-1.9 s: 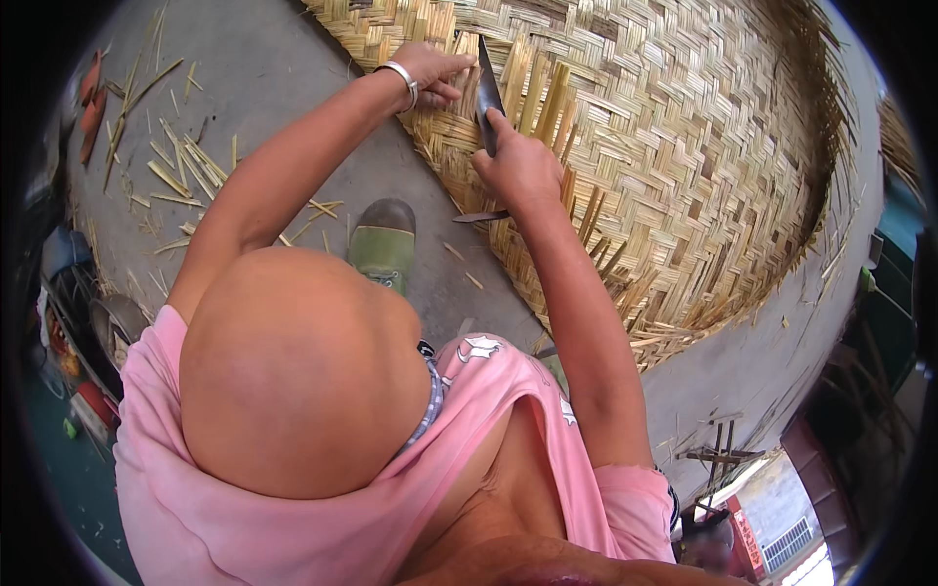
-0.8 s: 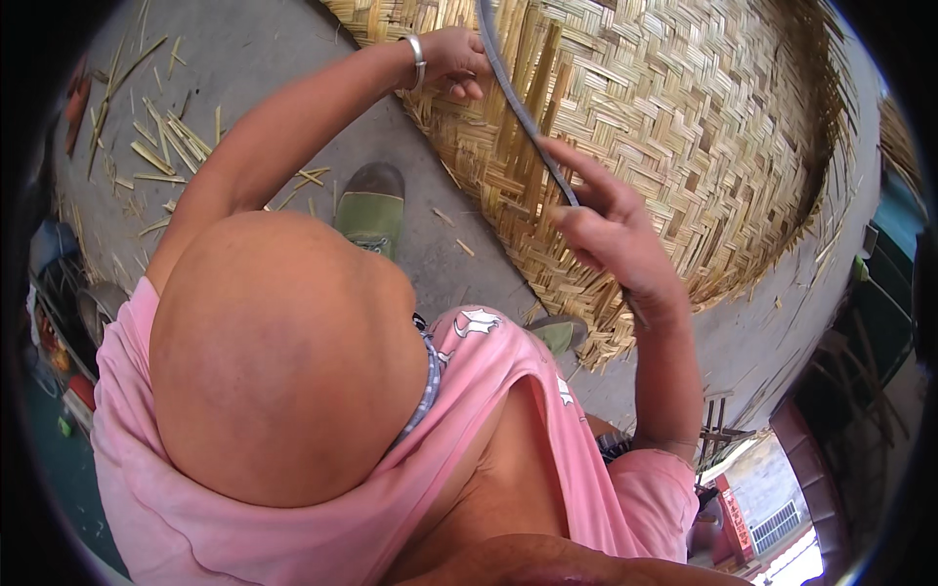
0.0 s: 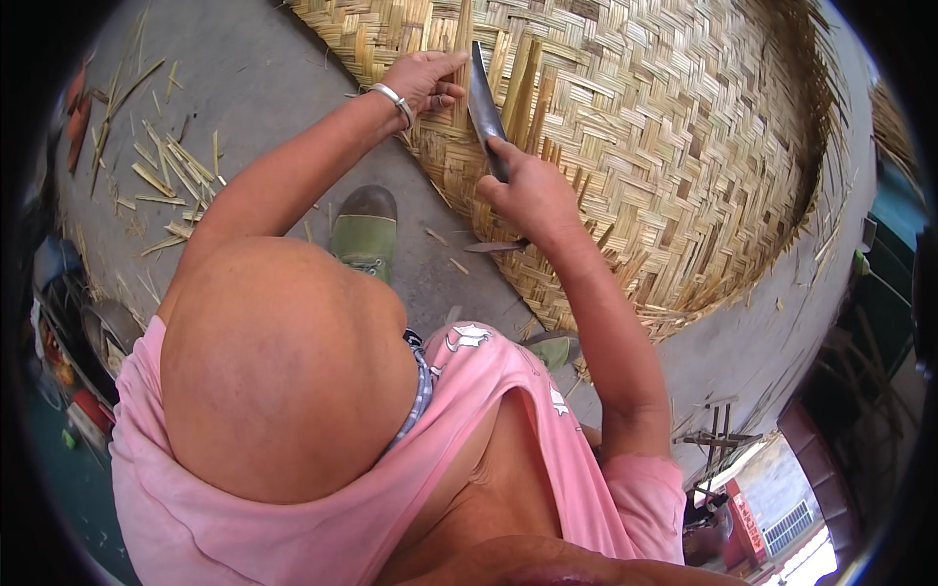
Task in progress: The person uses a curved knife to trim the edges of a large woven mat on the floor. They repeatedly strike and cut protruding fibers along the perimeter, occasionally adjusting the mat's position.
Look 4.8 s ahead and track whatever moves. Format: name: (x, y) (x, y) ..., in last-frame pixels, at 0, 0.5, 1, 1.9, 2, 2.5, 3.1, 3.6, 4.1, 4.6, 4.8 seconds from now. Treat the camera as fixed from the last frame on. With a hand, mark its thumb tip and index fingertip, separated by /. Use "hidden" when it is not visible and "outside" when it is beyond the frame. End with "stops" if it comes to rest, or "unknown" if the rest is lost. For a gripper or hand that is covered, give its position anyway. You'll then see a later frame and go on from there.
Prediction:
curved metal knife: (491, 132) (480, 119) (520, 226) (510, 157) (504, 144) (494, 133) (495, 134) (572, 237) (596, 228) (539, 223) (523, 198)
left hand: (467, 57)/(461, 69) (472, 62)/(458, 72) (467, 77)/(439, 72) (481, 70)/(471, 78) (489, 64)/(478, 75) (487, 91)/(472, 96) (493, 92)/(461, 93) (487, 78)/(470, 73) (492, 141)/(496, 134) (503, 119)/(493, 126) (491, 114)/(480, 120)
right hand: (490, 183)/(501, 145) (470, 163)/(484, 122) (537, 288)/(536, 248) (517, 210)/(524, 171) (499, 192)/(510, 154) (486, 178)/(500, 140) (488, 182)/(502, 141) (608, 314)/(594, 260) (605, 285)/(596, 222) (555, 282)/(540, 223) (539, 263)/(531, 215)

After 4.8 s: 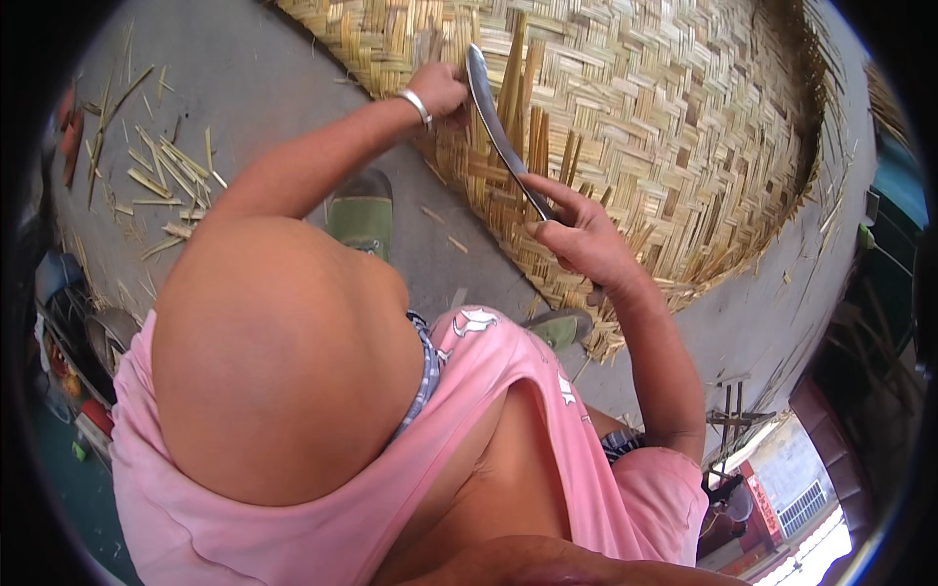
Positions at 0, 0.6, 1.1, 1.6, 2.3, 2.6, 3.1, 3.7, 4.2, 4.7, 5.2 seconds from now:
curved metal knife: (517, 167) (504, 137) (507, 116) (506, 115) (508, 110) (565, 206) (528, 219) (538, 164) (521, 146) stops
left hand: (481, 91)/(471, 97) (488, 68)/(473, 82) (499, 107)/(485, 115) (499, 91)/(479, 102) (493, 95)/(456, 88) (489, 88)/(455, 84) (513, 107)/(500, 110) (502, 94)/(495, 101) (508, 92)/(491, 102) (504, 88)/(502, 90) (512, 87)/(499, 93)
right hand: (538, 232)/(527, 185) (502, 188)/(515, 149) (492, 158)/(505, 118) (495, 163)/(505, 123) (503, 160)/(510, 123) (597, 277)/(585, 226) (568, 291)/(545, 228) (550, 219)/(548, 180) (511, 193)/(528, 154) stops

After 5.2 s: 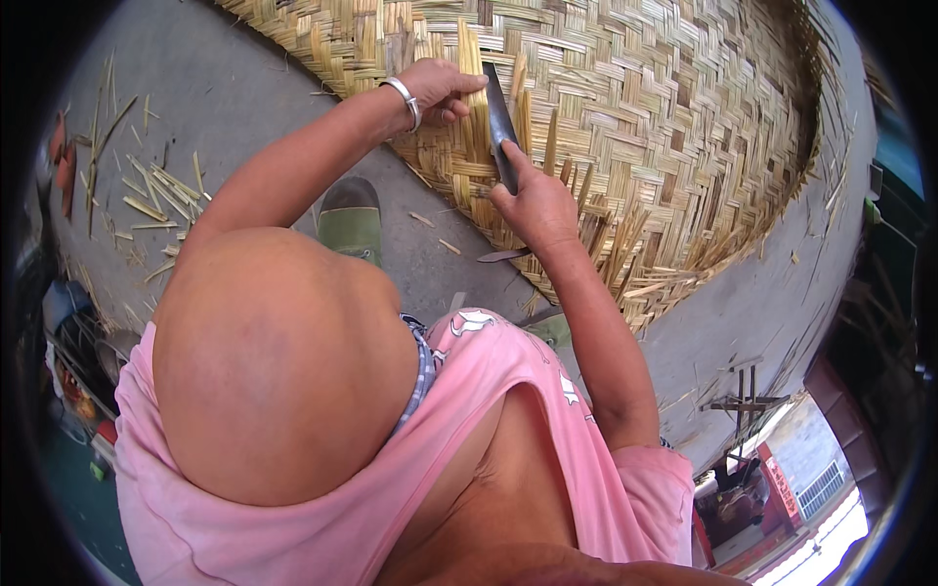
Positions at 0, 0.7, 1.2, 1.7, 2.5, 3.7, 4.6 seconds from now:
curved metal knife: (501, 138) (504, 139) (553, 212) (516, 243) (529, 187) (525, 178) (537, 257)
left hand: (488, 82)/(476, 90) (498, 89)/(464, 101) (485, 107)/(445, 102) (507, 133)/(508, 134) (496, 109)/(481, 124) (507, 122)/(474, 126) (529, 155)/(516, 160)
right hand: (499, 192)/(510, 147) (498, 192)/(510, 147) (576, 286)/(575, 233) (566, 330)/(532, 262) (542, 247)/(539, 203) (526, 241)/(528, 193) (575, 332)/(555, 277)

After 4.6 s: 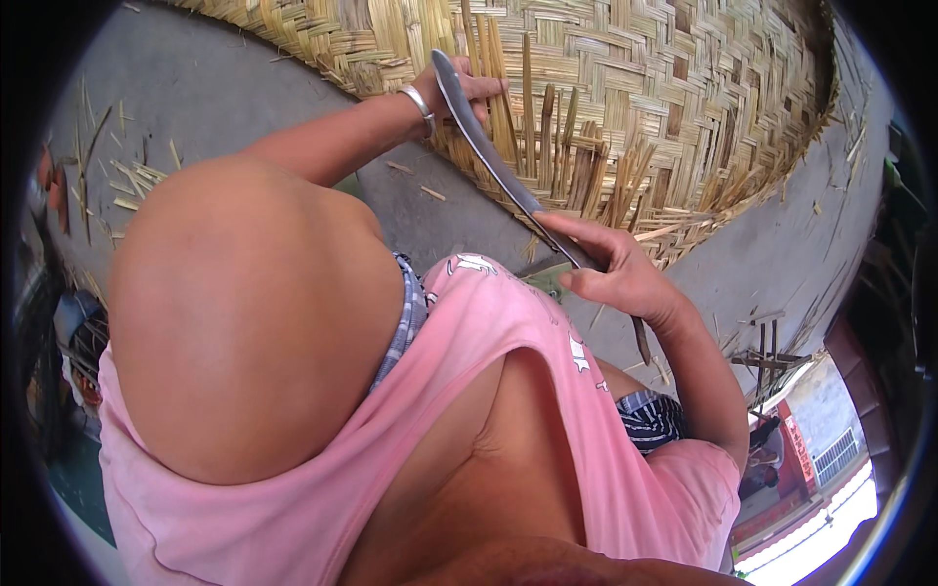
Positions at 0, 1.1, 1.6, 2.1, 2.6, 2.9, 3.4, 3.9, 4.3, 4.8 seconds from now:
curved metal knife: (519, 193) (519, 116) (518, 112) (547, 146) (531, 175) (512, 137) outside outside (748, 120) (669, 232)
left hand: (508, 87)/(496, 94) (500, 89)/(488, 102) (502, 72)/(491, 92) (500, 107)/(457, 98) (434, 179)/(416, 165) (417, 161)/(406, 158) (288, 12)/(273, 16) unknown
right hand: (567, 277)/(542, 215) (523, 167)/(524, 120) (522, 168)/(522, 120) (568, 219)/(561, 161) (609, 200)/(563, 182) (594, 131)/(539, 127) outside outside (723, 92)/(751, 65) (649, 271)/(679, 246)

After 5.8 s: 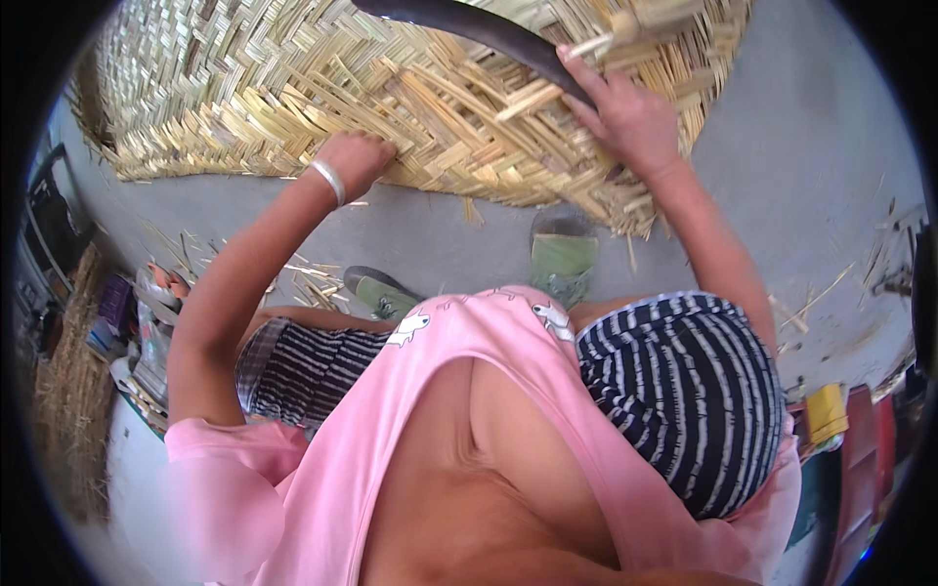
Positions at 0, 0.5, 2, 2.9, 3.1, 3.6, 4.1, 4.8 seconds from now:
curved metal knife: (533, 53) (555, 47) (528, 16) (537, 8) outside (503, 35) (388, 174) (391, 133)
left hand: (380, 165)/(381, 160) (522, 86)/(489, 64) (522, 74)/(503, 66) (561, 89)/(557, 83) (568, 84)/(571, 78) (255, 79)/(259, 73) (345, 97)/(345, 99) (336, 101)/(343, 98)
right hand: (574, 102)/(557, 54) (578, 91)/(576, 40) (549, 78)/(565, 34) (578, 81)/(581, 29) (603, 92)/(604, 36) (526, 125)/(539, 56) (445, 245)/(420, 181) (426, 179)/(428, 130)

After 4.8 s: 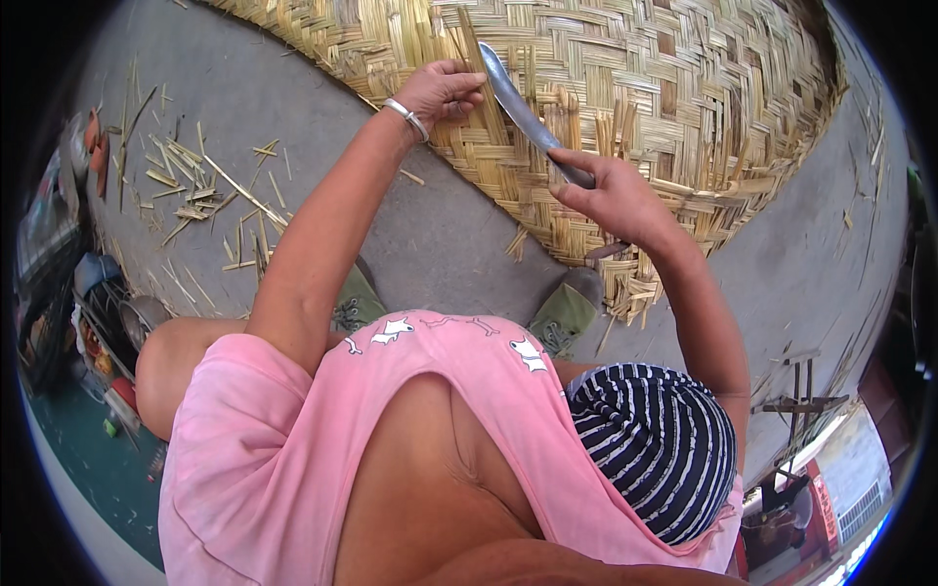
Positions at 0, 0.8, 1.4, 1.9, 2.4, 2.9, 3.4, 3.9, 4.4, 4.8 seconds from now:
curved metal knife: (542, 141) (527, 115) (525, 112) (610, 213) (599, 205) (579, 176) (554, 154) (546, 142) (551, 144) (628, 221)
left hand: (483, 76)/(480, 79) (489, 64)/(479, 77) (493, 81)/(463, 92) (500, 64)/(486, 51) (534, 109)/(521, 111) (520, 106)/(505, 120) (511, 97)/(502, 110) (525, 111)/(513, 122) (528, 126)/(484, 121) (531, 111)/(503, 107)
right hand: (558, 195)/(560, 160) (535, 162)/(533, 124) (534, 166)/(531, 125) (618, 290)/(620, 237) (614, 278)/(607, 226) (604, 244)/(596, 202) (571, 212)/(570, 170) (549, 191)/(549, 143) (563, 201)/(560, 153) (644, 298)/(641, 246)

